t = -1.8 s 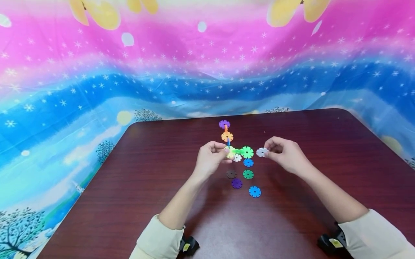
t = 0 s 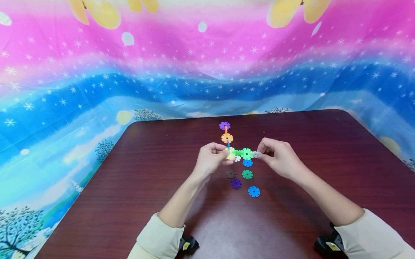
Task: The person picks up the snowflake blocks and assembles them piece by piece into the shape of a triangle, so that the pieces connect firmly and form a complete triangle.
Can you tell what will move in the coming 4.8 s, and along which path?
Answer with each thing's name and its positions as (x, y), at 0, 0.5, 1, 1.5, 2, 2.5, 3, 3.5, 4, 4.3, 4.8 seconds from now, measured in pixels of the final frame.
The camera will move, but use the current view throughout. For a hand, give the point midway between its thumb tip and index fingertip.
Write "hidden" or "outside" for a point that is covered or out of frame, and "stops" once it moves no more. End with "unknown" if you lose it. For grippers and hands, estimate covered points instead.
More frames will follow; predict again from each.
multicolored snowflake block assembly: (233, 150) (232, 150) (226, 147) (222, 147) (220, 146) (222, 147) (222, 147) (223, 148) (224, 149) stops
pale gray snowflake block: (257, 155) (255, 153) (248, 148) (245, 146) (244, 145) (244, 146) (244, 147) (245, 148) (247, 150) stops
blue snowflake block: (254, 191) (254, 191) (254, 191) (254, 191) (254, 191) (255, 191) (252, 187) (256, 158) (258, 151) stops
left hand: (231, 151) (229, 150) (222, 147) (219, 146) (217, 145) (218, 146) (218, 147) (219, 148) (221, 149) stops
right hand: (261, 156) (259, 154) (257, 162) (255, 187) (256, 195) (258, 193) (257, 185) (261, 157) (262, 151) stops

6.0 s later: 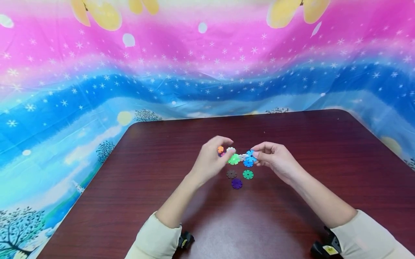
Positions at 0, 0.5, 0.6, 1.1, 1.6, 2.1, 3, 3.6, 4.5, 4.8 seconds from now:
multicolored snowflake block assembly: (232, 158) (228, 158) (225, 158) (218, 157) (219, 158) stops
pale gray snowflake block: (243, 158) (239, 157) (237, 156) (230, 155) (231, 156) (232, 157) (232, 159) (234, 161) (230, 158) (234, 159)
blue snowflake block: (251, 156) (248, 156) (245, 155) (238, 152) (239, 154) (239, 155) (239, 159) (241, 160) (238, 159) (241, 160)
dark green snowflake block: (248, 174) (248, 174) (248, 174) (248, 174) (248, 175) (252, 175) (251, 155) stops
left hand: (235, 148) (241, 159) (239, 158) (232, 157) (233, 158) (234, 160) (235, 163) (236, 162) (234, 159) (237, 160)
right hand: (254, 153) (251, 152) (251, 152) (249, 173) (251, 176) (257, 172) (257, 155) (255, 157) stops

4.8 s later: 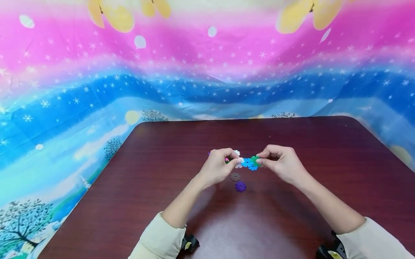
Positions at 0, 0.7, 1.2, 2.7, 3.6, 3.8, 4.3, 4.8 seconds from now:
pale gray snowflake block: (240, 161) (236, 159) (235, 157) (232, 153) (234, 154) (234, 154) stops
blue snowflake block: (247, 163) (243, 160) (242, 158) (239, 152) (241, 154) (241, 155) (241, 155) (244, 154)
dark green snowflake block: (255, 160) (253, 157) (252, 156) (248, 149) (250, 151) (250, 152) (250, 154) (252, 150)
blue snowflake block: (253, 167) (253, 167) (253, 167) (263, 147) (259, 150) (258, 151) (258, 152) (260, 148)
left hand: (243, 162) (239, 161) (238, 159) (235, 155) (237, 157) stops
right hand: (259, 161) (257, 156) (257, 168) (266, 145) (261, 148) (261, 149) (260, 151) (262, 147)

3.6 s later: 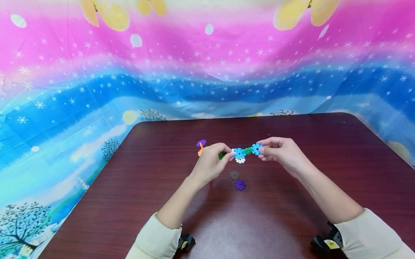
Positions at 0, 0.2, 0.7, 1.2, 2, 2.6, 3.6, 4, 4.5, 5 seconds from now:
multicolored snowflake block assembly: (221, 155) (222, 155) (222, 155) (225, 155) (225, 155) (225, 159) (206, 138) (206, 137) (209, 141) (221, 150)
pale gray snowflake block: (232, 153) (233, 153) (233, 153) (236, 153) (242, 149) (243, 152) (217, 125) (218, 125) (222, 130) (236, 142)
blue snowflake block: (239, 153) (239, 154) (240, 154) (243, 153) (250, 147) (250, 150) (221, 119) (222, 119) (226, 125) (240, 139)
dark green snowflake block: (248, 150) (249, 151) (249, 153) (251, 149) (259, 145) (258, 147) (225, 117) (226, 116) (231, 122) (243, 134)
blue snowflake block: (257, 149) (257, 150) (257, 151) (258, 147) (268, 143) (266, 144) (228, 112) (229, 111) (234, 117) hidden
white snowflake block: (241, 160) (241, 160) (241, 160) (241, 160) (241, 160) (241, 160) (241, 160) (240, 160) (243, 155) (245, 134)
left hand: (235, 156) (236, 157) (236, 157) (238, 157) (204, 130) (205, 134) (189, 129) (191, 130) (195, 130) (215, 136)
right hand: (260, 147) (260, 148) (259, 150) (261, 146) (272, 141) (270, 142) (243, 156) (242, 160) (248, 153) (251, 132)

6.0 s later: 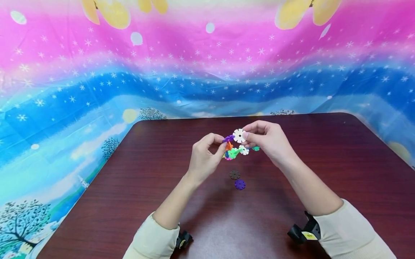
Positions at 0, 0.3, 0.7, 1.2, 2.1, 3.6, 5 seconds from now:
multicolored snowflake block assembly: (231, 154) (230, 155) (230, 157) (229, 155) (213, 148) (213, 151) (224, 157)
pale gray snowflake block: (244, 150) (242, 152) (244, 156) (242, 155) (221, 143) (221, 147) (238, 156)
blue snowflake block: (250, 149) (249, 150) (251, 155) (241, 150) (225, 141) (225, 144) (245, 156)
dark green snowflake block: (256, 148) (254, 150) (256, 154) (255, 154) (229, 139) (229, 143) (250, 155)
blue snowflake block: hidden hidden (261, 154) (250, 147) (233, 135) (233, 140) (256, 154)
white snowflake block: (239, 135) (238, 137) (237, 140) (236, 137) (213, 127) (214, 129) (232, 137)
brown snowflake block: (235, 175) (235, 175) (235, 175) (235, 175) (235, 175) (235, 175) (248, 138)
left hand: (229, 144) (229, 145) (229, 147) (228, 145) (210, 136) (211, 138) (224, 145)
right hand: (244, 132) (244, 134) (242, 137) (241, 136) (236, 173) (239, 173) (255, 139)

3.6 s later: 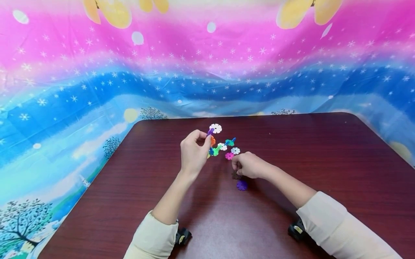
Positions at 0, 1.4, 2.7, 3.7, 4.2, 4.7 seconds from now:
multicolored snowflake block assembly: (215, 151) (226, 157) (229, 162) (219, 155) (217, 152) (216, 151)
pale gray snowflake block: (222, 147) (239, 156) (245, 164) (231, 152) (227, 148) (226, 146)
blue snowflake block: (226, 144) (246, 155) (252, 165) (237, 150) (233, 145) (232, 143)
dark green snowflake block: (230, 142) (251, 155) (258, 166) (242, 149) (237, 144) (236, 142)
blue snowflake block: (234, 140) (258, 154) (265, 166) (247, 147) (242, 141) (241, 139)
white snowflake block: (215, 129) (234, 137) (237, 143) (222, 132) (217, 128) (215, 127)
brown snowflake block: (237, 175) (250, 137) (248, 140) (231, 127) (223, 122) (221, 120)
left hand: (212, 138) (226, 145) (228, 149) (217, 141) (211, 137) (211, 136)
right hand: (240, 172) (257, 139) (252, 142) (244, 171) (245, 186) (245, 187)

